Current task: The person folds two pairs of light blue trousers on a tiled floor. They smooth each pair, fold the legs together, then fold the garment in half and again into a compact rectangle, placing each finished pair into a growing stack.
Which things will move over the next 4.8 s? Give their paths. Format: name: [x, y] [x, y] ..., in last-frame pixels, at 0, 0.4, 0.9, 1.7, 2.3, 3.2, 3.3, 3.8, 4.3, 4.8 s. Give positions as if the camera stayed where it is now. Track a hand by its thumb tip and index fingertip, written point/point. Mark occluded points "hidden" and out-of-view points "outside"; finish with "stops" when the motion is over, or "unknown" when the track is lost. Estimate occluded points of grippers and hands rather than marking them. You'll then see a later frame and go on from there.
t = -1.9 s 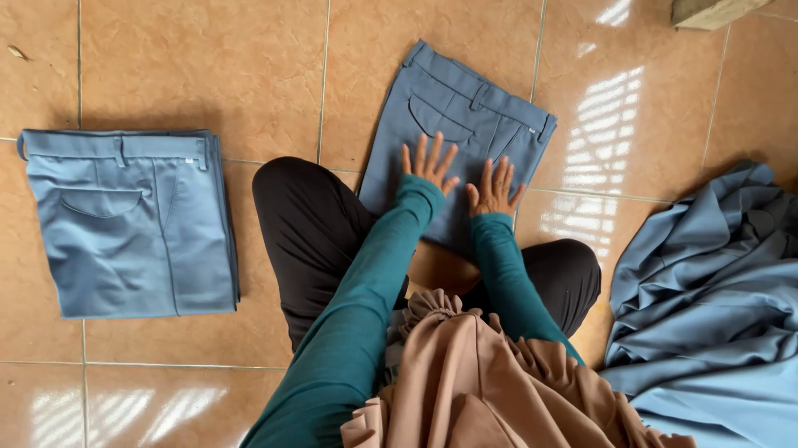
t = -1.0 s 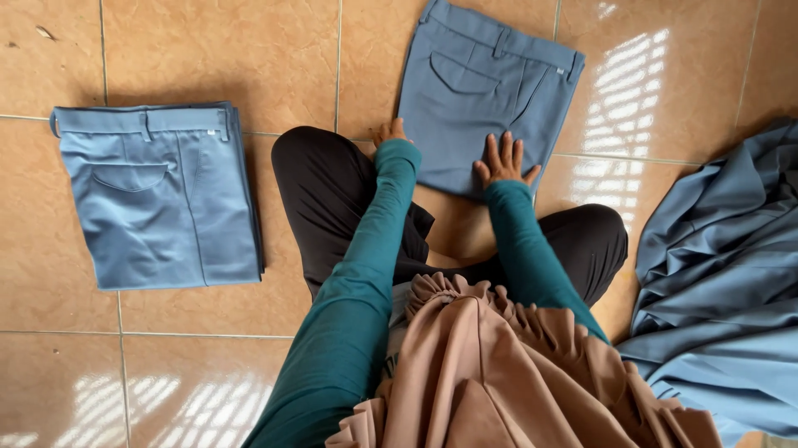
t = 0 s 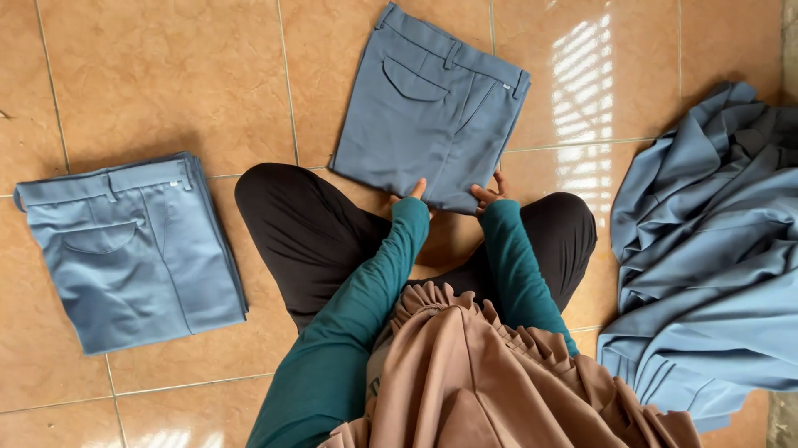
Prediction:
light blue trousers: [430, 112] [428, 120] [432, 123] [411, 145] [54, 251] [116, 269] [119, 271] [134, 268] [115, 263] [131, 261]
left hand: [404, 174]/[392, 201] [417, 195]/[390, 203] [419, 190]/[391, 206] [406, 155]/[388, 151] [110, 295]/[109, 289] [202, 330]/[172, 360] [181, 327]/[178, 344] [185, 328]/[180, 344] [209, 228]/[174, 215] [217, 227]/[183, 213]
right hand: [472, 188]/[493, 171] [492, 148]/[503, 145] [501, 150]/[509, 152] [497, 115]/[495, 114] [178, 109]/[173, 82] [199, 190]/[180, 135] [183, 193]/[169, 159] [223, 195]/[217, 166] [199, 216]/[174, 198] [201, 217]/[174, 198]

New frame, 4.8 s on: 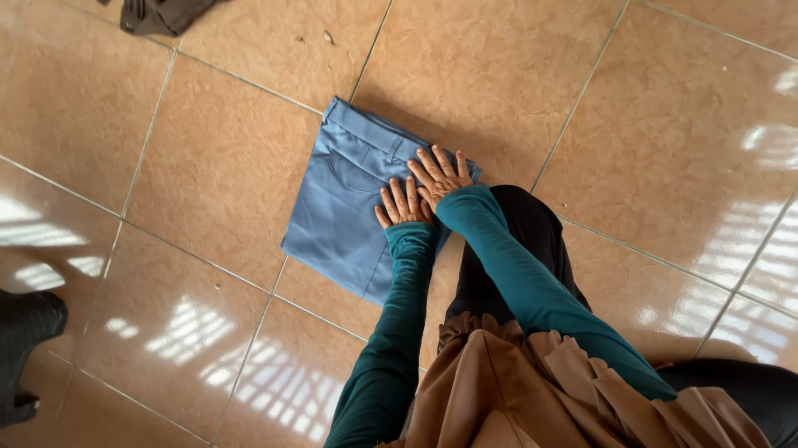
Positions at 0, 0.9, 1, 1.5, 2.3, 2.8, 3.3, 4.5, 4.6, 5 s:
left hand: [426, 202]/[410, 178] [509, 163]/[501, 132] [545, 165]/[543, 131] [664, 233]/[674, 202] outside outside outside outside outside outside
right hand: [418, 188]/[409, 162] [526, 167]/[542, 137] [560, 172]/[581, 145] [663, 236]/[695, 220] outside outside outside outside outside outside

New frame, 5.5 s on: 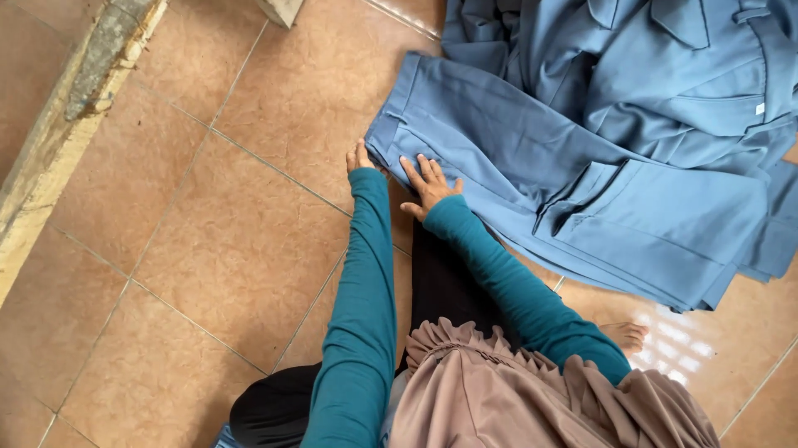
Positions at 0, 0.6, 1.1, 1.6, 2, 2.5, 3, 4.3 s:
light blue trousers: [549, 187] [479, 164] [366, 185] [295, 256] [297, 257] [249, 311] [277, 283] [248, 307]
left hand: [363, 133]/[363, 141] [319, 187]/[293, 182] [246, 291]/[233, 304] [216, 343]/[191, 348] [309, 286]/[289, 278] [259, 330]/[230, 329] [293, 295]/[273, 286] [304, 279]/[274, 272]
right hand: [402, 207]/[402, 161] [403, 216]/[382, 190] [369, 258]/[338, 242] [309, 319]/[310, 306] [334, 276]/[308, 247] [318, 286]/[274, 282] [438, 153]/[428, 121] [360, 148]/[363, 138]

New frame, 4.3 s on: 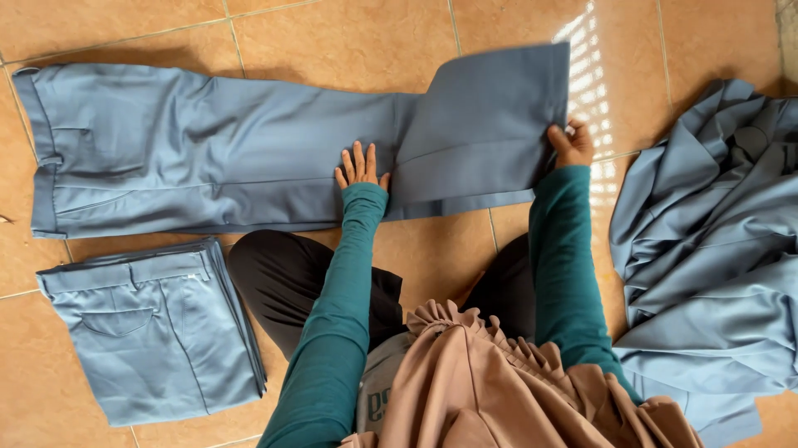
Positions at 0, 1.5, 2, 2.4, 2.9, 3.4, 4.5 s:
light blue trousers: [318, 152] [322, 154] [323, 154] [323, 155] [331, 162] [332, 157] [361, 163]
left hand: [387, 176]/[371, 145] [391, 221]/[389, 213] [393, 222]/[390, 223] [411, 209]/[409, 189] [451, 181]/[450, 152] [407, 130]/[398, 97] [460, 249]/[453, 215]
right hand: [554, 125]/[566, 120] [548, 172]/[562, 165] [548, 172]/[561, 165] [557, 169]/[567, 167] [467, 170]/[476, 147] [549, 136]/[562, 117] [634, 189]/[625, 175]

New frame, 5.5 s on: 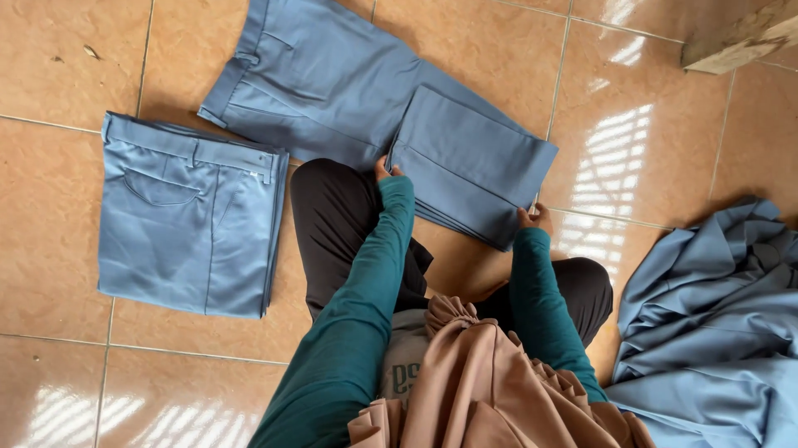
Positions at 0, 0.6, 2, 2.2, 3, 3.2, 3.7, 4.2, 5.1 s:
light blue trousers: [393, 122] [409, 124] [417, 123] [418, 123] [410, 130] [409, 124] [429, 135] [474, 144] [485, 145]
left hand: [395, 165]/[386, 153] [410, 184]/[397, 151] [481, 131]/[478, 101] [485, 178]/[483, 151] [441, 193]/[427, 166] [436, 204]/[416, 170] [442, 210]/[438, 178] [488, 235]/[483, 219] [434, 167]/[415, 142]
right hand: [519, 208]/[536, 204] [545, 210]/[563, 205] [550, 157]/[577, 147] [500, 179]/[517, 162] [522, 207]/[542, 194] [538, 218]/[571, 208] [578, 233]/[586, 223] [564, 151]/[583, 132] [513, 211]/[518, 182]

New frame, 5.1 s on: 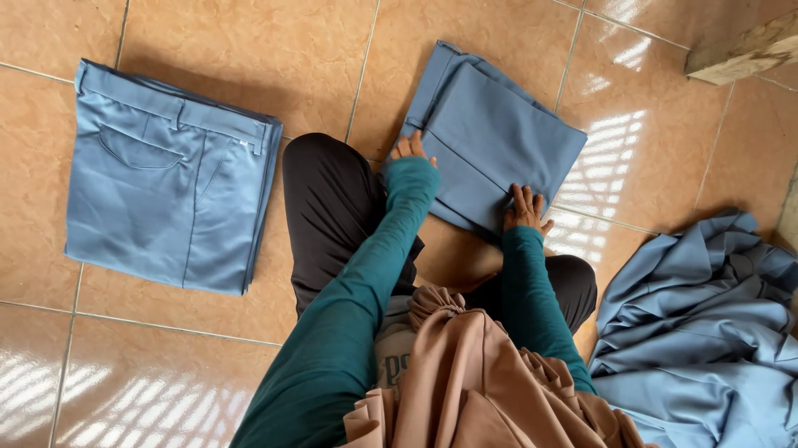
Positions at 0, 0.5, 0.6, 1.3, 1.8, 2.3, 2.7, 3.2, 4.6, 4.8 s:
light blue trousers: [486, 143] [485, 148] [484, 146] [474, 139] [475, 128] [472, 125] [477, 128] [477, 116] [477, 131] [477, 133]
left hand: [433, 161]/[416, 134] [408, 177]/[395, 139] [412, 163]/[405, 124] [437, 155]/[432, 127] [435, 144]/[432, 118] [434, 142]/[433, 114] [436, 142]/[434, 113] [436, 141]/[436, 112] [439, 146]/[436, 118] [438, 148]/[437, 121]
right hand: [509, 212]/[516, 184] [499, 205]/[515, 183] [494, 204]/[510, 182] [503, 194]/[517, 177] [483, 151]/[492, 130] [493, 104]/[506, 89] [564, 120]/[580, 127] [463, 108]/[471, 83] [501, 196]/[519, 184] [500, 195]/[519, 182]

